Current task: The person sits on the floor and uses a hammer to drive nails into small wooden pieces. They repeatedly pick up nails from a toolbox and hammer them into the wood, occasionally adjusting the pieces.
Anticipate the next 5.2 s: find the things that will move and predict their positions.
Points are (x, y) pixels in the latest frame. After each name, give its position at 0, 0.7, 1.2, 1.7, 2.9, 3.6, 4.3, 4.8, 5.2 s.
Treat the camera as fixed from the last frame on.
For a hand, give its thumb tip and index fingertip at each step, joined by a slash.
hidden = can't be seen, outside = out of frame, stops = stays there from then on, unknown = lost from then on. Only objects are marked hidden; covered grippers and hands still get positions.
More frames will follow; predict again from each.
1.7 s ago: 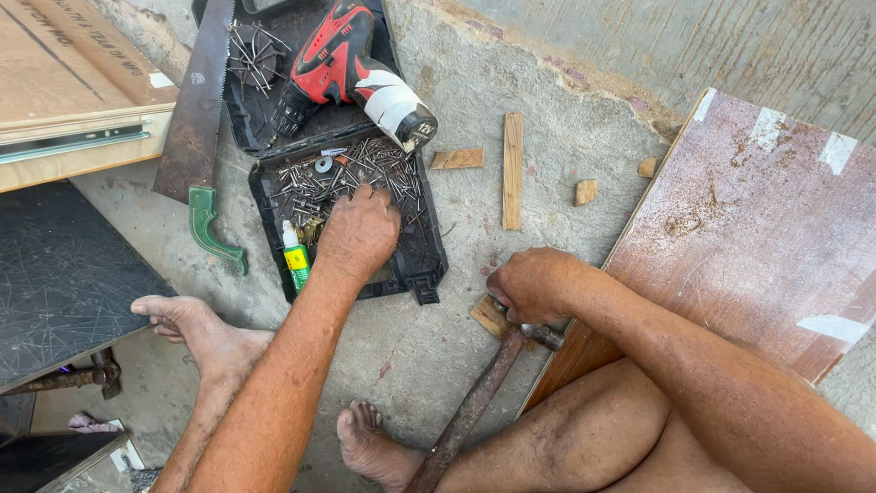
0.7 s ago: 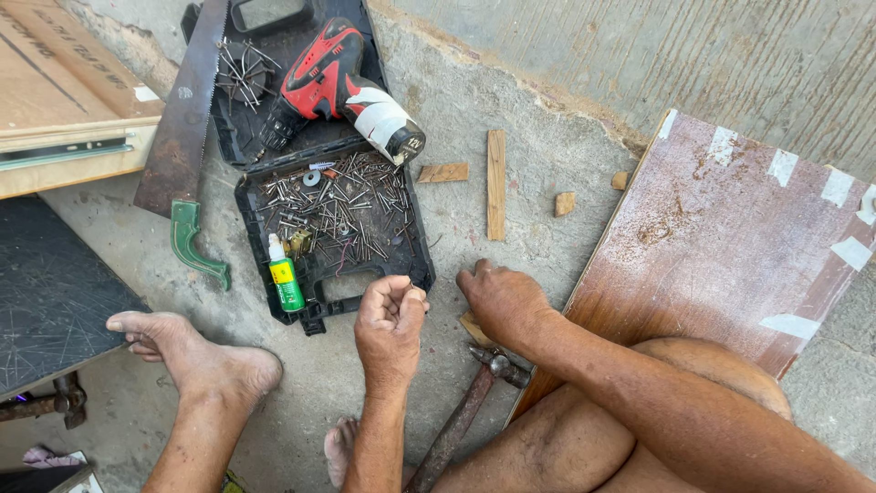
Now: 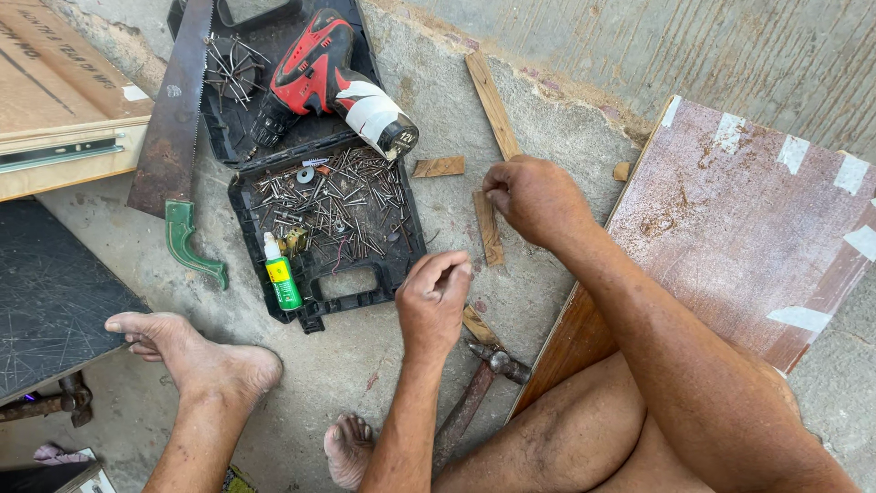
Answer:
wooden-handled hammer: (468, 403) (468, 403) (468, 403) (468, 403) (463, 290) (459, 289) (470, 287) (465, 282) (461, 309)
small metal nail: (461, 266) (484, 197) (491, 200) (484, 200) (486, 202) hidden hidden hidden hidden
left hand: (464, 268)/(465, 257) (480, 202)/(476, 187) (479, 214)/(485, 198) (465, 273)/(455, 243) (475, 340)/(457, 301) (468, 340)/(459, 298) (478, 342)/(463, 294) (476, 338)/(457, 296) (421, 345)/(398, 301)
right hand: (494, 196)/(495, 191) (500, 208)/(496, 201) (495, 208)/(496, 199) (486, 202)/(492, 196) (492, 204)/(497, 200) (488, 234)/(493, 181) stops

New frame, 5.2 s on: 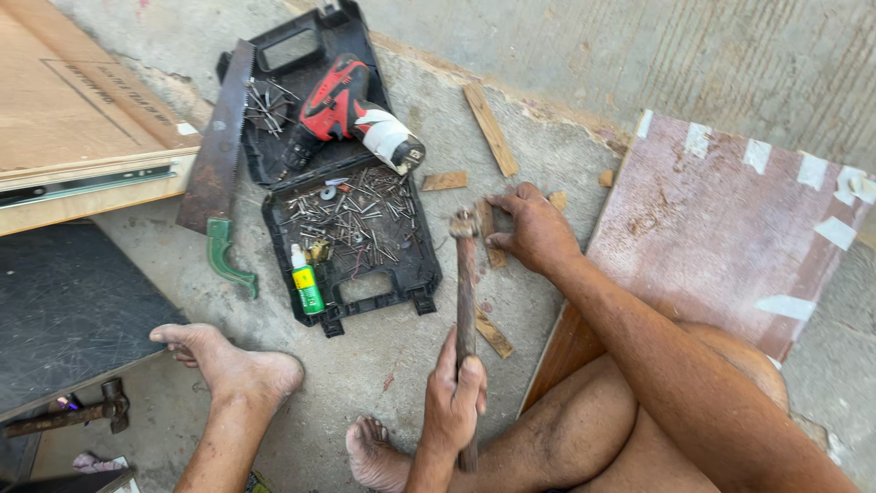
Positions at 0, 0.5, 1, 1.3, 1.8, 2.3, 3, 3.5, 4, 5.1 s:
wooden-handled hammer: (467, 312) (471, 394) (481, 396) stops
left hand: (428, 336)/(409, 301) (149, 342)/(184, 355) (397, 257)/(393, 248) (400, 243)/(401, 226) (383, 245)/(390, 217) (380, 237)/(375, 216) (372, 233)/(381, 213) (362, 234)/(361, 222) (373, 242)/(374, 227) (442, 241)/(438, 233)
right hand: (493, 244)/(494, 200) (492, 229)/(497, 205) (488, 221)/(496, 207) (486, 224)/(494, 209) (488, 229)/(491, 208) (492, 227)/(493, 207) (491, 227)/(493, 207) (492, 228)/(492, 207) (492, 227)/(491, 208) (506, 233)/(497, 226)

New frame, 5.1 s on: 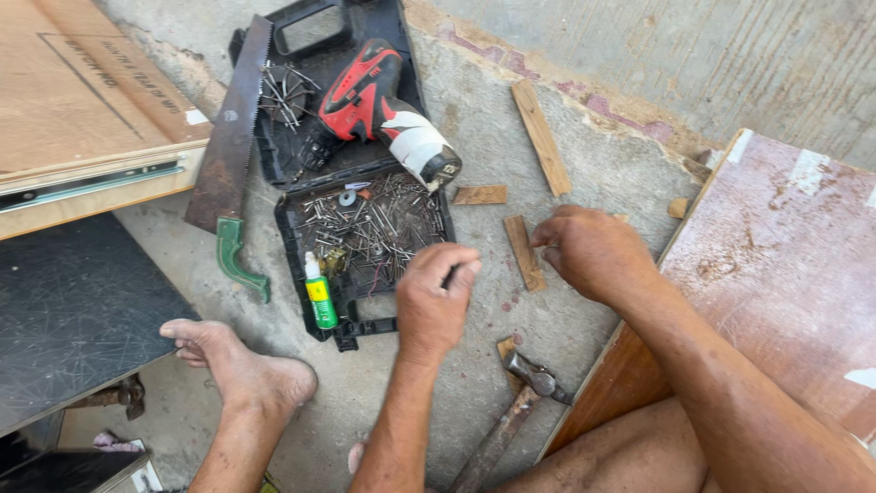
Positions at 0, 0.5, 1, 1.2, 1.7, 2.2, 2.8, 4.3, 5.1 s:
wooden-handled hammer: (504, 429) (504, 429) (504, 429) (504, 429) (506, 425) (498, 393) (506, 374) (507, 363) (504, 371)
short brown wooden strip: (524, 252) (524, 252) (523, 240) (518, 243) (524, 249) (526, 250) (518, 243) stops
small metal nail: (478, 257) (524, 271) (532, 266) (534, 266) (530, 265) (533, 267) hidden hidden hidden
left hand: (475, 264)/(470, 255) (517, 277)/(517, 267) (527, 274)/(527, 266) (530, 284)/(528, 266) (492, 486)/(477, 452) (501, 418)/(493, 379) (505, 400)/(503, 366) (505, 389)/(513, 358) (504, 391)/(498, 355)
right hand: (549, 254)/(539, 244) (546, 259)/(539, 249) (537, 270)/(534, 259) (536, 273)/(536, 261) (537, 270)/(540, 264) (541, 268)/(544, 262) (537, 270)/(538, 260) (536, 283)/(519, 237) (537, 282)/(523, 234)

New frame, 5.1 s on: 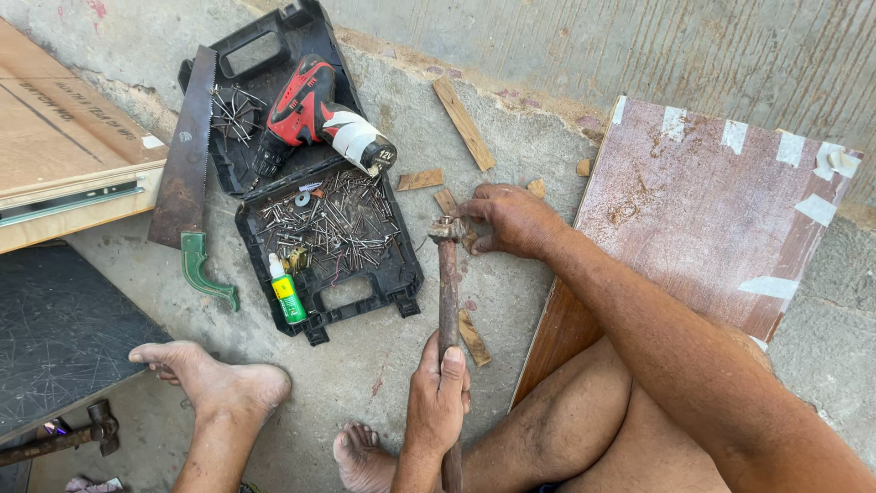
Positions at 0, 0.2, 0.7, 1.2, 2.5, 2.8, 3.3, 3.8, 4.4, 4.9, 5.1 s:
wooden-handled hammer: (449, 322) (448, 323) (444, 317) (445, 377) (386, 407) stops
short brown wooden strip: (453, 214) (450, 212) (458, 222) (458, 215) hidden (463, 174) (473, 173) stops
short pale wooden strip: (472, 338) (472, 338) (472, 338) (472, 338) (480, 334) (478, 285) (467, 284) (470, 273) (479, 237) stops
left hand: (455, 347)/(450, 324) (453, 350)/(451, 323) (457, 345)/(451, 319) (446, 403)/(467, 398) (464, 345)/(481, 331) (490, 302)/(469, 278) (471, 331)/(447, 301) (479, 303)/(459, 283) (382, 278)/(377, 273) (354, 262)/(358, 254) (350, 255)/(356, 238)
right hand: (478, 253)/(460, 212) (477, 254)/(460, 213) (479, 256)/(462, 216) (467, 237)/(466, 227) (451, 210)/(445, 182) (452, 187)/(448, 164) (456, 179)/(454, 159) (457, 182)/(457, 163) (463, 185)/(461, 166) (458, 190)/(455, 172) (457, 193)/(454, 175)

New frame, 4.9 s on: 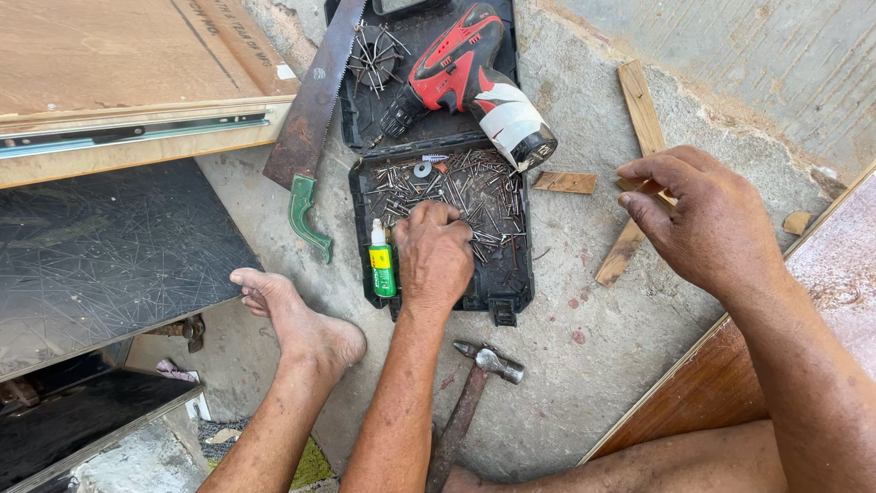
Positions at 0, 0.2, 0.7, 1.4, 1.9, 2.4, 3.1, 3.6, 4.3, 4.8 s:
short brown wooden strip: (646, 190) (645, 188) (647, 195) (636, 190) (636, 195) (635, 197) (632, 197) (629, 198) stops
left hand: (464, 242)/(471, 234) (463, 233)/(474, 217) (438, 220)/(440, 207) (443, 207)/(436, 187) (458, 218)/(454, 203) (512, 252)/(504, 232) (469, 246)/(481, 232) (440, 184)/(440, 161) (469, 215)/(487, 190) (461, 199)/(473, 173)
right hand: (625, 199)/(626, 175) (621, 202)/(623, 178) (620, 203)/(622, 180) (615, 205)/(618, 182) (614, 207)/(616, 184) (613, 210)/(612, 185) (608, 213)/(606, 188) stops

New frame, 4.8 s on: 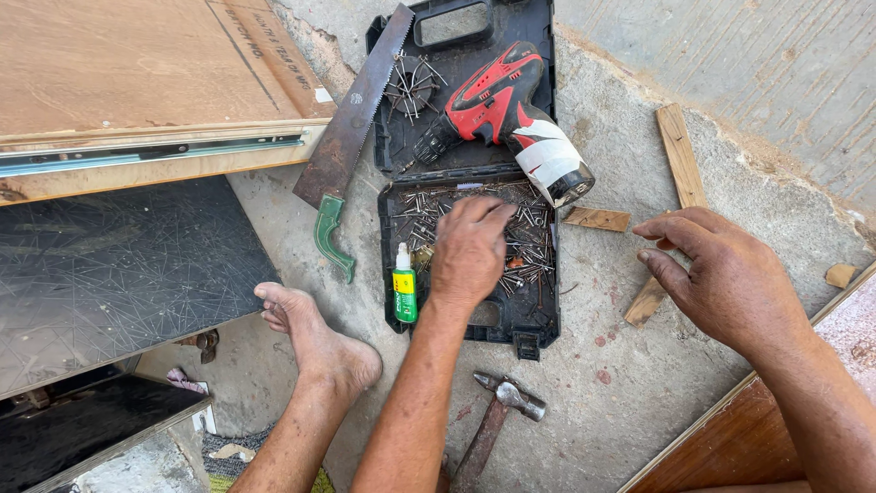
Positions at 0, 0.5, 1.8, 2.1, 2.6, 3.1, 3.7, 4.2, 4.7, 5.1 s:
short brown wooden strip: (667, 245) (672, 246) (679, 248) (680, 249) (674, 248) (681, 244) (701, 235) (687, 236) (705, 238) (705, 238)
small metal nail: hidden hidden hidden hidden hidden hidden hidden (607, 277) (604, 303) (600, 311)
left hand: (496, 232)/(510, 208) (472, 249)/(487, 234) (475, 213)/(477, 205) (478, 221)/(479, 205) (502, 212)/(500, 199) (504, 210)/(495, 205) (510, 213)/(496, 212) (605, 281)/(592, 275) (591, 290)/(590, 296) (581, 296)/(599, 295)
right hand: (645, 260)/(643, 234) (647, 261)/(645, 235) (651, 263)/(651, 236) (650, 264)/(650, 238) (647, 266)/(647, 239) (652, 262)/(650, 234) (689, 244)/(693, 221) (699, 261)/(697, 250) (614, 322)/(617, 304) (608, 318)/(608, 308)

